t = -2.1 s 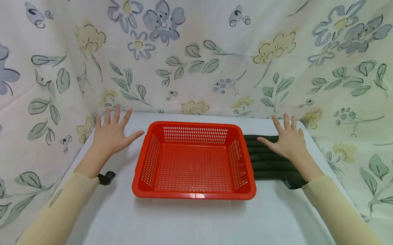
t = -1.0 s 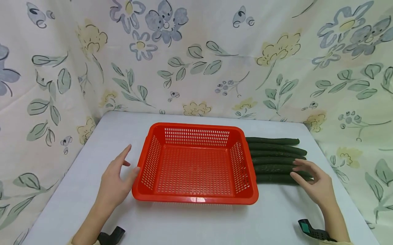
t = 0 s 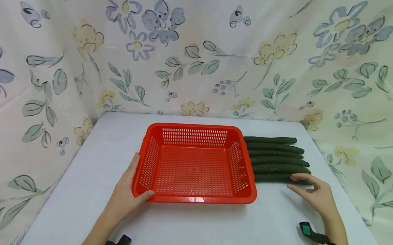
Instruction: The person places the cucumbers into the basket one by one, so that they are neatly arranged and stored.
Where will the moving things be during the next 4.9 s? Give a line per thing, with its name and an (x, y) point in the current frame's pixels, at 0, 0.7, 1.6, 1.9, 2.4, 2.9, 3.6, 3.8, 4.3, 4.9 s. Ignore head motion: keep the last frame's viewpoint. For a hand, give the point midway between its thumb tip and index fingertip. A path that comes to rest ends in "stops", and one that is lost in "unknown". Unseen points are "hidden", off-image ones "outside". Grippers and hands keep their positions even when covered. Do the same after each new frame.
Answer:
dark green cucumber: (279, 178) (279, 178) (281, 180) (283, 181) (294, 176) (294, 163) (260, 140) (249, 134) (221, 123) (212, 117)
right hand: (291, 182) (285, 181) (287, 182) (290, 183) (301, 179) (303, 169) (270, 144) (259, 136) (233, 124) (224, 119)

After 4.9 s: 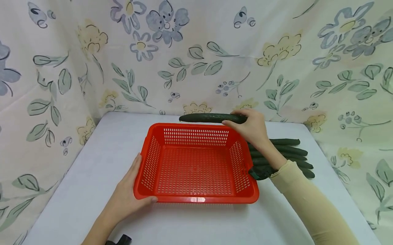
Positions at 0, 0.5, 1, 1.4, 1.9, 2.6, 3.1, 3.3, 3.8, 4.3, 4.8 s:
dark green cucumber: (216, 118) (193, 114) (190, 132) (196, 139) (196, 140) (196, 147) stops
right hand: (227, 119) (205, 117) (197, 134) (198, 140) (198, 142) (199, 149) (204, 143) (210, 138) (248, 133) (274, 150) (283, 166)

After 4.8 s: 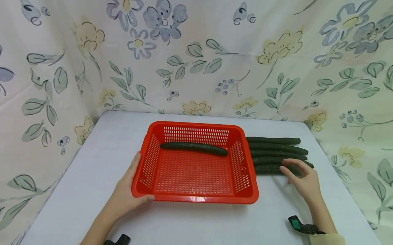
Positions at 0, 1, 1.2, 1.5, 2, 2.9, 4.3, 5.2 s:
dark green cucumber: (278, 169) (278, 171) (279, 172) (280, 173) (280, 173) (291, 167) (272, 137) (225, 119)
right hand: (284, 166) (280, 174) (280, 174) (279, 175) (280, 176) (293, 170) (275, 138) (226, 119)

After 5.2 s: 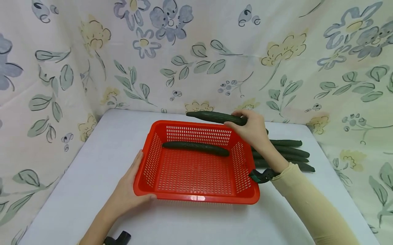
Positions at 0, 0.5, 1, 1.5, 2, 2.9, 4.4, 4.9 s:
dark green cucumber: (228, 119) (210, 119) (201, 127) (200, 142) (198, 150) (197, 153) stops
right hand: (228, 119) (209, 119) (200, 127) (196, 141) (195, 149) (194, 155) (252, 135) (273, 147)

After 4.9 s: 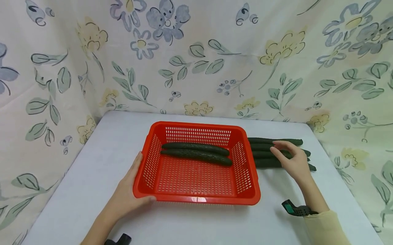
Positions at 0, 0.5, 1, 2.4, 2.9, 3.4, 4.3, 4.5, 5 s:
dark green cucumber: (279, 163) (279, 163) (279, 163) (282, 167) (283, 166) (288, 164) (289, 154) (288, 149) (277, 138)
right hand: (273, 146) (283, 159) (282, 164) (279, 169) (281, 169) (290, 166) (295, 157) (294, 152) (280, 140)

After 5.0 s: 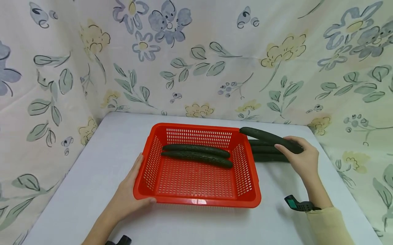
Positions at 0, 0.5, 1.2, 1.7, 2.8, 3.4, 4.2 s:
dark green cucumber: (278, 140) (263, 130) (241, 120) (226, 119) (204, 138) (197, 153) (198, 164)
right hand: (281, 142) (265, 131) (242, 122) (227, 120) (200, 138) (192, 155) (195, 166)

